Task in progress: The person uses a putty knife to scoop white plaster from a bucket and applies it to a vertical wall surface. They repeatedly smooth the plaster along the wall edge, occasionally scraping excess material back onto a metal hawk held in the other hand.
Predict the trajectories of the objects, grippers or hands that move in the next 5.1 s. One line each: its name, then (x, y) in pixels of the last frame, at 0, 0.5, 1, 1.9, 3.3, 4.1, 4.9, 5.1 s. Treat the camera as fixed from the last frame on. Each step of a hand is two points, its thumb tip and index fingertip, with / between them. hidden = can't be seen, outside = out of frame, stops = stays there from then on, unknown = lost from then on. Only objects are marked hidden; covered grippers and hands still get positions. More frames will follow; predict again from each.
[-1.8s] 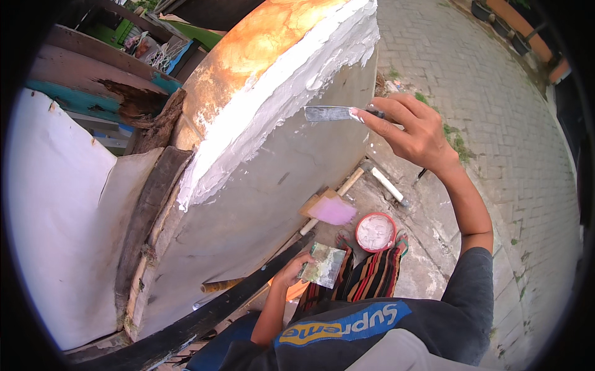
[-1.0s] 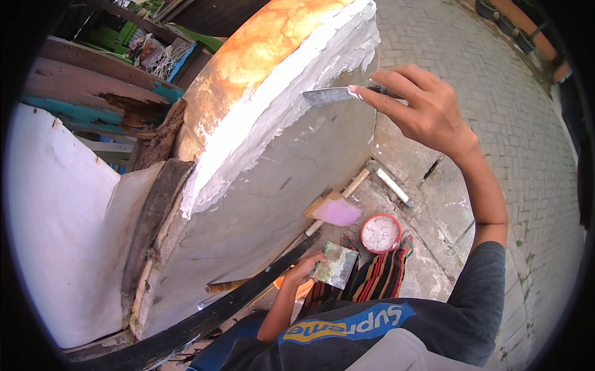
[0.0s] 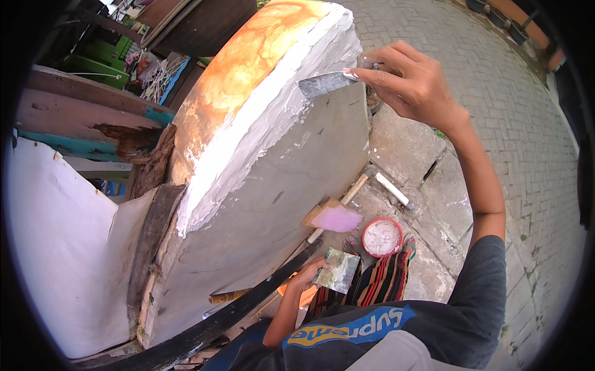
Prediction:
putty knife with wooden handle: (346, 78) (345, 82) (387, 52) (356, 210) (389, 265) (404, 243) stops
square metal plaster hawk: (337, 270) (341, 268) (339, 265) (323, 226) (352, 253) (372, 263) (377, 263) (380, 263)
left hand: (327, 266)/(331, 265) (331, 265)/(334, 264) (328, 261)/(335, 255) (307, 221)/(325, 217) (345, 246)/(350, 247) (367, 264)/(370, 260) (372, 263)/(375, 258) (375, 264)/(377, 258)
right hand: (377, 81)/(355, 74) (378, 83)/(358, 76) (409, 64)/(397, 47) (362, 223)/(358, 208) (398, 259)/(388, 255) (409, 250)/(406, 243) (408, 248)/(405, 244) (408, 243)/(407, 241)

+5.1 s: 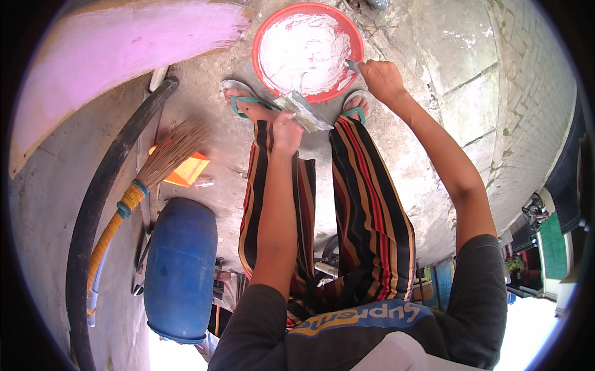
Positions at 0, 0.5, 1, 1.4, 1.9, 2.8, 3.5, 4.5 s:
putty knife with wooden handle: (358, 68) (351, 96) (337, 69) (325, 82) (380, 86) hidden hidden hidden
square metal plaster hawk: (303, 111) (308, 110) (304, 112) (300, 112) (279, 133) hidden hidden hidden
red plaster bucket: (308, 53) (321, 52) (324, 59) stops
left hand: (291, 113)/(297, 99) (296, 114)/(300, 97) (292, 113)/(298, 100) (287, 113)/(293, 99) (265, 139)/(273, 124) unknown
right hand: (370, 75)/(365, 71) (355, 107)/(355, 100) (348, 75)/(339, 69) (335, 86)/(323, 79) (395, 106)/(378, 76) unknown

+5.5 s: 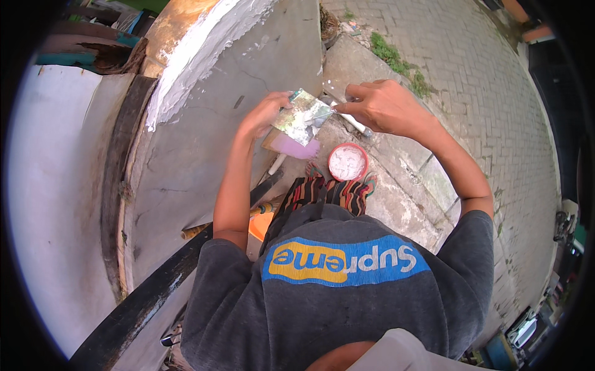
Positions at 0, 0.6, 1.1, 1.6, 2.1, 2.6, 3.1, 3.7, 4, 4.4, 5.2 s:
putty knife with wooden handle: (337, 109) (327, 148) (344, 51) (288, 25) (284, 17) (308, 8) outside outside outside outside outside
square metal plaster hawk: (302, 117) (306, 129) (284, 144) (285, 159) (286, 164) (289, 170) (289, 172) stops
left hand: (290, 103)/(293, 95) (297, 118)/(303, 111) (271, 137)/(273, 126) (273, 153)/(273, 143) (275, 159)/(280, 148) (278, 163)/(281, 152) (279, 166)/(281, 157) stops
right hand: (358, 113)/(345, 108) (344, 138)/(341, 136) (350, 67)/(342, 52) (289, 43)/(288, 25) (289, 34)/(285, 14) (308, 26)/(303, 7) (303, 17)/outside (302, 12)/outside (315, 8)/outside (308, 6)/outside outside

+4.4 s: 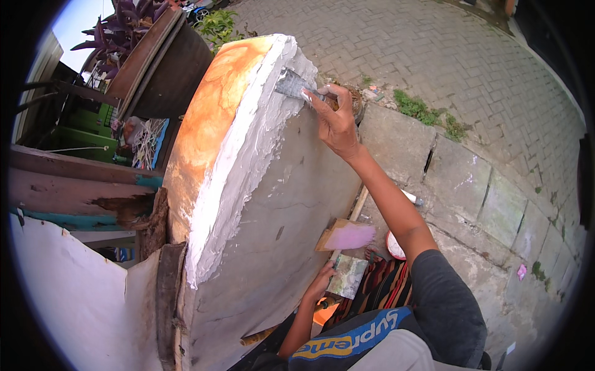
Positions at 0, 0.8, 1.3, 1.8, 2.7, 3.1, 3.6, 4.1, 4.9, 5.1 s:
putty knife with wooden handle: (305, 91) (314, 75) (322, 76) (331, 90) (375, 228) (405, 191) (366, 73) (346, 59) (309, 37) (306, 36)
square metal plaster hawk: (347, 276) (349, 276) (349, 277) (349, 277) (340, 235) (327, 237) (314, 242) stops
left hand: (335, 273)/(338, 262) (338, 272)/(340, 261) (338, 272)/(340, 262) (338, 272)/(340, 261) (324, 234)/(326, 215) (310, 238)/(308, 216) (297, 245)/(294, 226) stops
right hand: (320, 111)/(303, 95) (326, 98)/(316, 75) (333, 98)/(324, 80) (337, 110)/(333, 92) (390, 235)/(374, 229) (409, 202)/(403, 186) (382, 76)/(378, 69) (342, 51)/(347, 46) (317, 23)/(325, 17) (309, 20)/(320, 13)

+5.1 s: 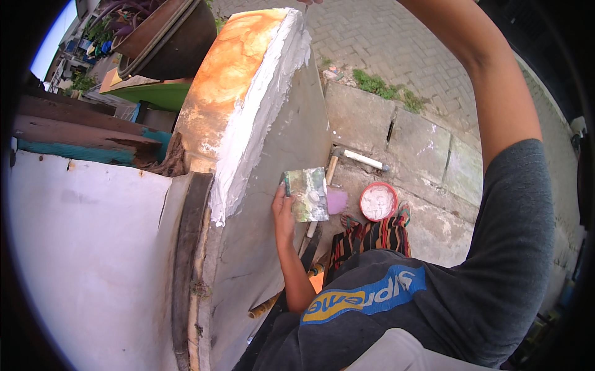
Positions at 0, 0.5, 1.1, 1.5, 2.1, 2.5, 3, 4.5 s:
putty knife with wooden handle: (305, 13) (297, 4) (323, 25) (324, 2) outside (308, 1) outside (444, 144)
square metal plaster hawk: (306, 195) (306, 194) (306, 194) (307, 193) (306, 193) (306, 193) (308, 193) (397, 196)
right hand: (311, 1)/outside outside (334, 20)/(336, 16) (322, 14)/(325, 9) outside outside outside (451, 143)/(444, 143)

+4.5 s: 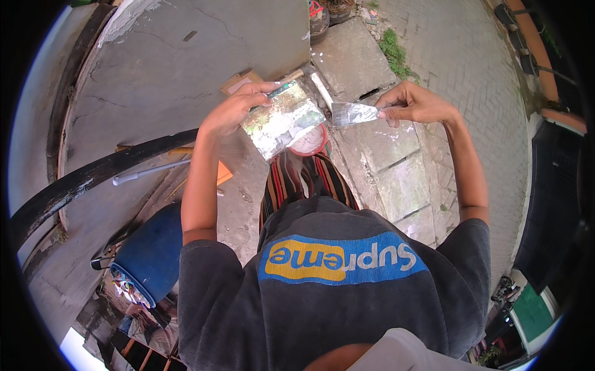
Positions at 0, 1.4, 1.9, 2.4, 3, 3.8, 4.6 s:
putty knife with wooden handle: (374, 113) (396, 64) outside outside outside outside outside
square metal plaster hawk: (283, 119) (328, 132) (347, 112) (335, 103) (347, 98) (338, 87) (338, 90)
left hand: (268, 100)/(279, 89) (315, 138)/(306, 124) (341, 123)/(326, 115) (332, 118)/(315, 114) (343, 113)/(330, 111) (334, 100)/(319, 97) (334, 103)/(320, 102)
right hand: (380, 117)/(375, 114) (405, 69)/(394, 61) outside outside outside outside outside

